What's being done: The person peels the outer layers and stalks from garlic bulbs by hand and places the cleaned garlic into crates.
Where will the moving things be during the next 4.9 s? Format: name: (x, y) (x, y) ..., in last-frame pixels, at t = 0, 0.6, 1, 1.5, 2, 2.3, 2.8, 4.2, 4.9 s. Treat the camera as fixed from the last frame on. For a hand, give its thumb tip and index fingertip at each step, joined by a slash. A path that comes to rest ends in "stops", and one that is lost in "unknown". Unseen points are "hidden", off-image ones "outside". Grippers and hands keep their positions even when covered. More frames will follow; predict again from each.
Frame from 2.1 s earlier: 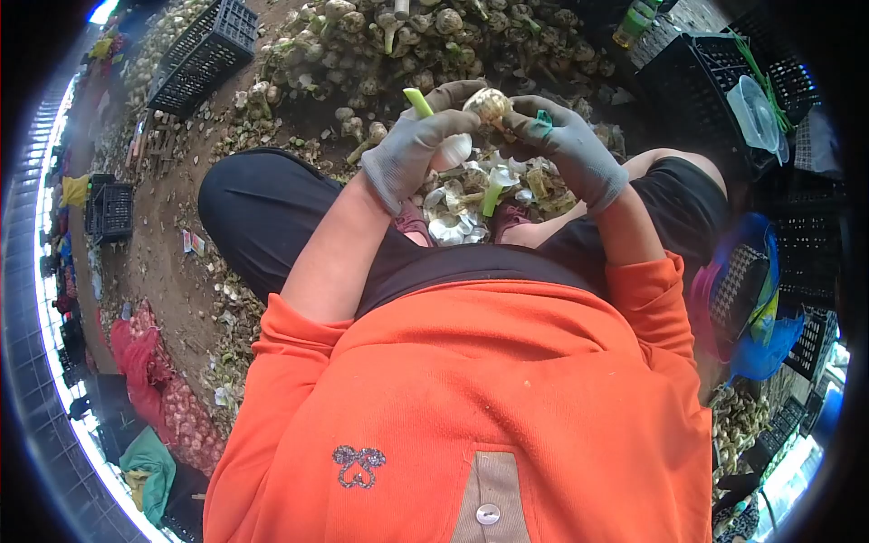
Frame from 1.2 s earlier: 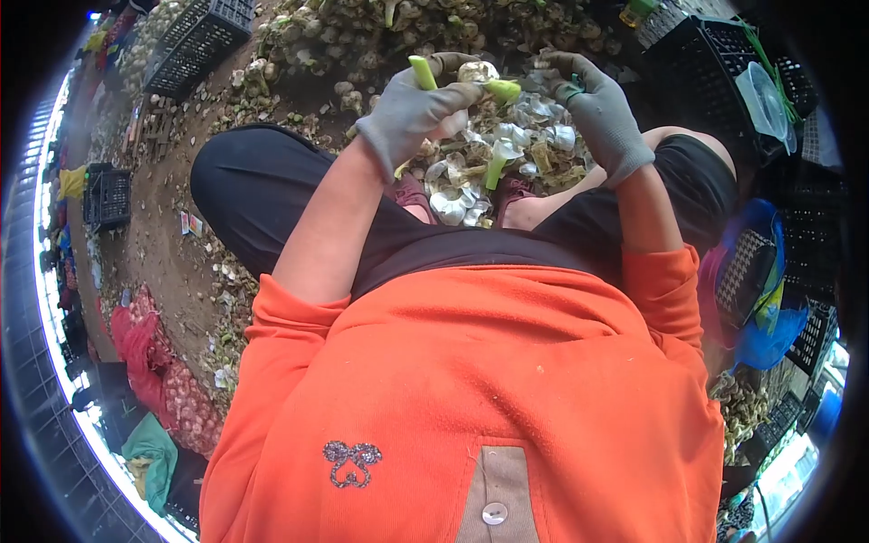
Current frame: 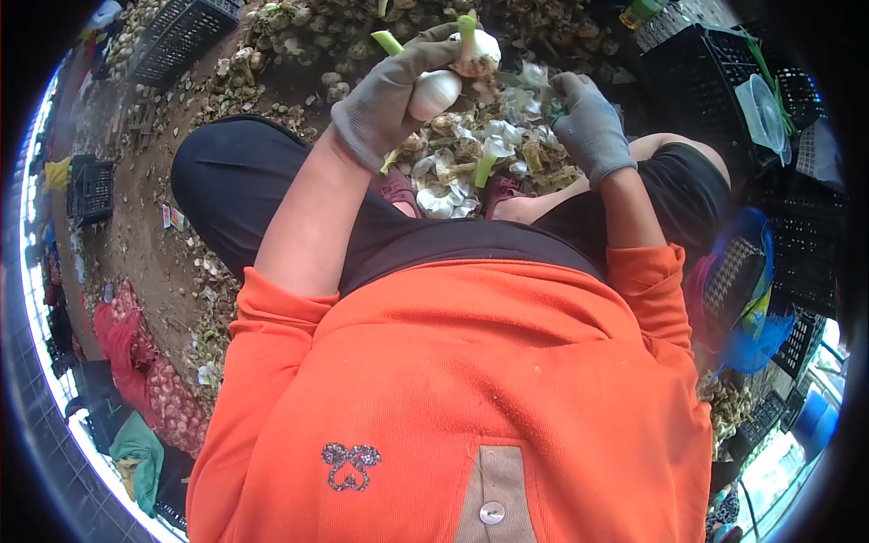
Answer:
white garlic bulb with green stalk: (433, 94) (448, 104) (453, 105) (457, 96) (457, 94) (466, 103) (461, 115) (469, 113) (479, 114)
small garlic bulb with green stalk: (475, 54) (483, 72) (486, 75) (498, 62) (495, 57) (500, 64) (504, 80) (503, 61) (505, 55)
left hand: (451, 50)/(478, 43) (471, 69)/(487, 64) (477, 72)/(495, 65) (478, 56)/(502, 55) (480, 54)/(508, 49) (480, 53)/(503, 52) (478, 56)/(514, 68) (481, 49)/(510, 52) (525, 80)/(490, 36)
right hand: (545, 100)/(556, 95) (506, 97)/(510, 80) (510, 100)/(512, 82) (521, 91)/(523, 67) (517, 79)/(522, 59) (523, 86)/(520, 68) (535, 103)/(534, 97) (547, 78)/(553, 68) (541, 72)/(525, 70)

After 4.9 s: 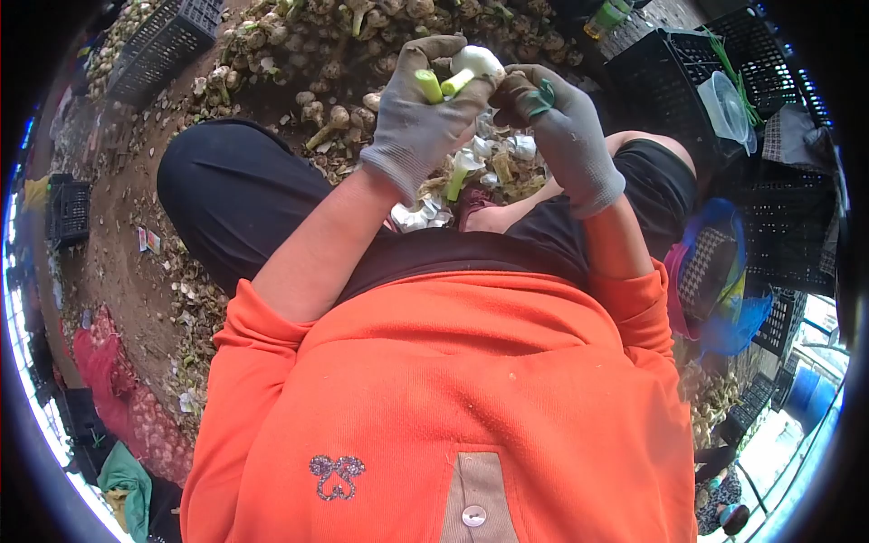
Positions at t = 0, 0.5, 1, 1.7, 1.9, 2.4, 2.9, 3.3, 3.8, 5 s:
white garlic bulb with green stalk: (455, 125) (457, 130) (457, 130) (457, 132) (459, 127) (449, 139) (414, 98) (450, 106) (469, 129) hidden
small garlic bulb with green stalk: (478, 69) (477, 70) (461, 66) (483, 85) (477, 80) (477, 100) (422, 59) (454, 68) (483, 107) hidden
left hand: (497, 91)/(464, 52) (492, 89)/(462, 51) (469, 78)/(452, 57) (465, 82)/(480, 76) (471, 79)/(475, 70) (470, 79)/(487, 93) (384, 36)/(435, 41) (446, 57)/(455, 67) (378, 36)/(387, 19) (387, 67)/(387, 70)
right hand: (512, 84)/(496, 82) (502, 75)/(485, 77) (490, 93)/(493, 74) (516, 94)/(523, 87) (497, 102)/(500, 96) (509, 103)/(504, 81) (526, 100)/(538, 94) (499, 67)/(451, 78) (492, 94)/(476, 100) (522, 52)/(501, 60)

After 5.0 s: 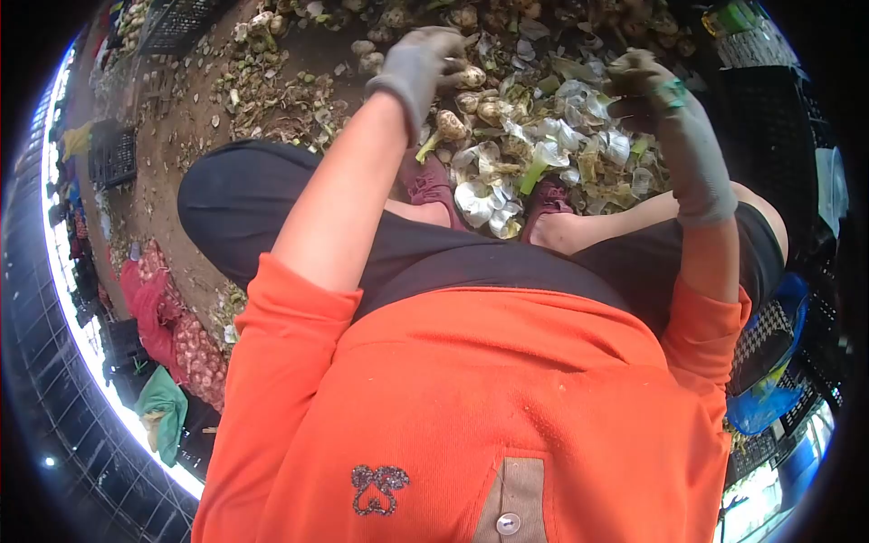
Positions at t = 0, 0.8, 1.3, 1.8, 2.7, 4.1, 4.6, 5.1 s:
garlic bulb with pale stalk: (468, 77) (515, 48) (578, 128) (531, 168) (543, 133) (544, 127) (545, 154) (453, 62)
left hand: (459, 37)/(459, 37) (511, 36)/(517, 47) (602, 102)/(597, 116) (545, 165)/(560, 150) (530, 190)/(573, 104) (507, 81)/(557, 94) (536, 97)/(548, 102) (409, 38)/(481, 49)
right hand: (649, 66)/(616, 62) (626, 89)/(625, 70) (597, 160)/(621, 134) (575, 191)/(562, 167) (600, 143)/(583, 126) (564, 186)/(576, 162) (638, 191)/(615, 161) (569, 183)/(567, 147)

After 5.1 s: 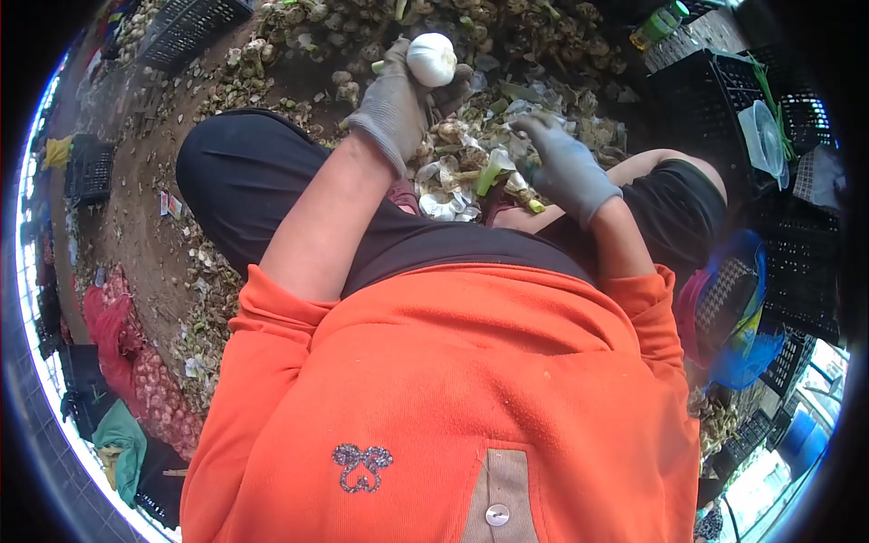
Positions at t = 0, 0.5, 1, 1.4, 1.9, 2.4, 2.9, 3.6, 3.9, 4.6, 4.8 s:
garlic bulb with pale stalk: (430, 60) (504, 95) (514, 97) hidden hidden hidden hidden hidden hidden hidden hidden
garlic bulb with long green stalk: hidden hidden hidden hidden hidden (411, 141) (411, 141) (394, 74) (427, 74) (478, 102) (482, 95)
left hand: (401, 40)/(449, 54) (504, 86)/(493, 70) (440, 62)/(447, 59) (443, 57)/(455, 55) (433, 56)/(443, 54) (336, 32)/(354, 25) (287, 58)/(311, 51) (321, 56)/(341, 56) (408, 39)/(446, 61) (476, 64)/(496, 86) (480, 68)/(497, 78)
right hand: (520, 155)/(516, 129) (505, 98)/(479, 94) (513, 75)/(501, 85) outside (527, 103)/(531, 101) (512, 126)/(515, 119) (427, 116)/(421, 104) (395, 88)/(399, 56) (455, 102)/(456, 54) (503, 107)/(494, 110) (509, 96)/(495, 105)

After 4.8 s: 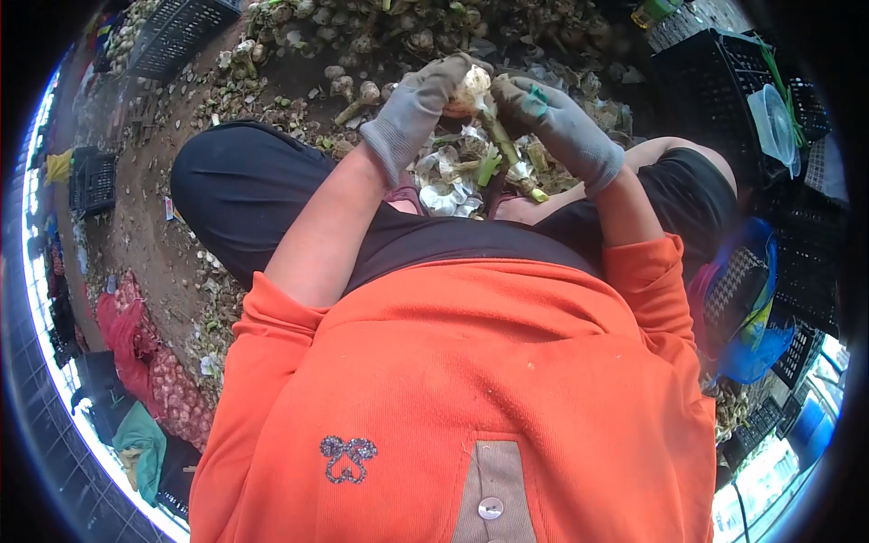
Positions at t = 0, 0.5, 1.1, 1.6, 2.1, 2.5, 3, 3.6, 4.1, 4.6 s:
garlic bulb with long green stalk: (468, 90) (461, 87) (454, 94) (446, 65) (447, 82) (455, 73) (445, 69) (394, 60) (447, 96) (436, 90)
left hand: (464, 61)/(485, 69) (458, 85)/(461, 72) (457, 114)/(453, 72) (413, 63)/(453, 52) (443, 77)/(459, 53) (433, 66)/(461, 49) (416, 49)/(448, 49) (371, 44)/(411, 52) (451, 69)/(457, 69) (428, 58)/(455, 71)
right hand: (498, 89)/(484, 99) (487, 114)/(486, 95) (486, 106)/(478, 98) (524, 92)/(528, 82) (486, 98)/(476, 75) (474, 131)/(471, 120) (483, 91)/(476, 70) (448, 155)/(436, 137) (479, 109)/(472, 95) (459, 115)/(453, 81)

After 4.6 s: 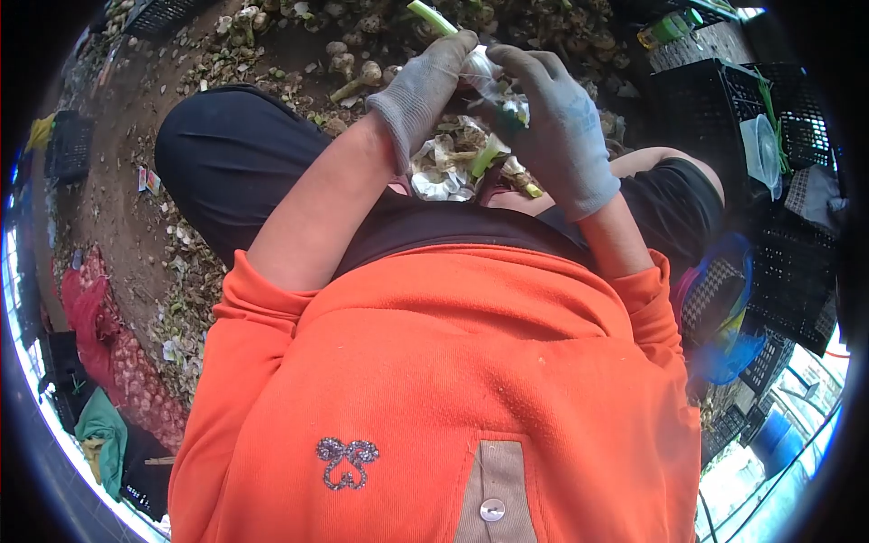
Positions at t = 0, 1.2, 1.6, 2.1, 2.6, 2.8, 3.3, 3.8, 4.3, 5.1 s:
garlic bulb with long green stalk: (474, 69) (466, 26) (527, 79) outside hidden hidden hidden hidden hidden hidden
garlic bulb with dirty skin: hidden hidden hidden hidden hidden hidden hidden (413, 61) (453, 82) (491, 73)
left hand: (470, 37)/(489, 56) outside/(451, 5) (427, 4)/outside (407, 8)/(425, 7) (425, 24)/(442, 22) (446, 21)/(461, 18) (339, 8)/(366, 5) (304, 17)/(337, 17) (385, 21)/(400, 23) (495, 38)/(522, 65)
right hand: (496, 96)/(499, 63) (508, 104)/(526, 56) (517, 72)/(509, 67) outside (512, 58)/(505, 66) (516, 54)/(511, 58) (516, 121)/(516, 115) (441, 58)/(439, 43) (455, 85)/(459, 66) (501, 92)/(506, 89)

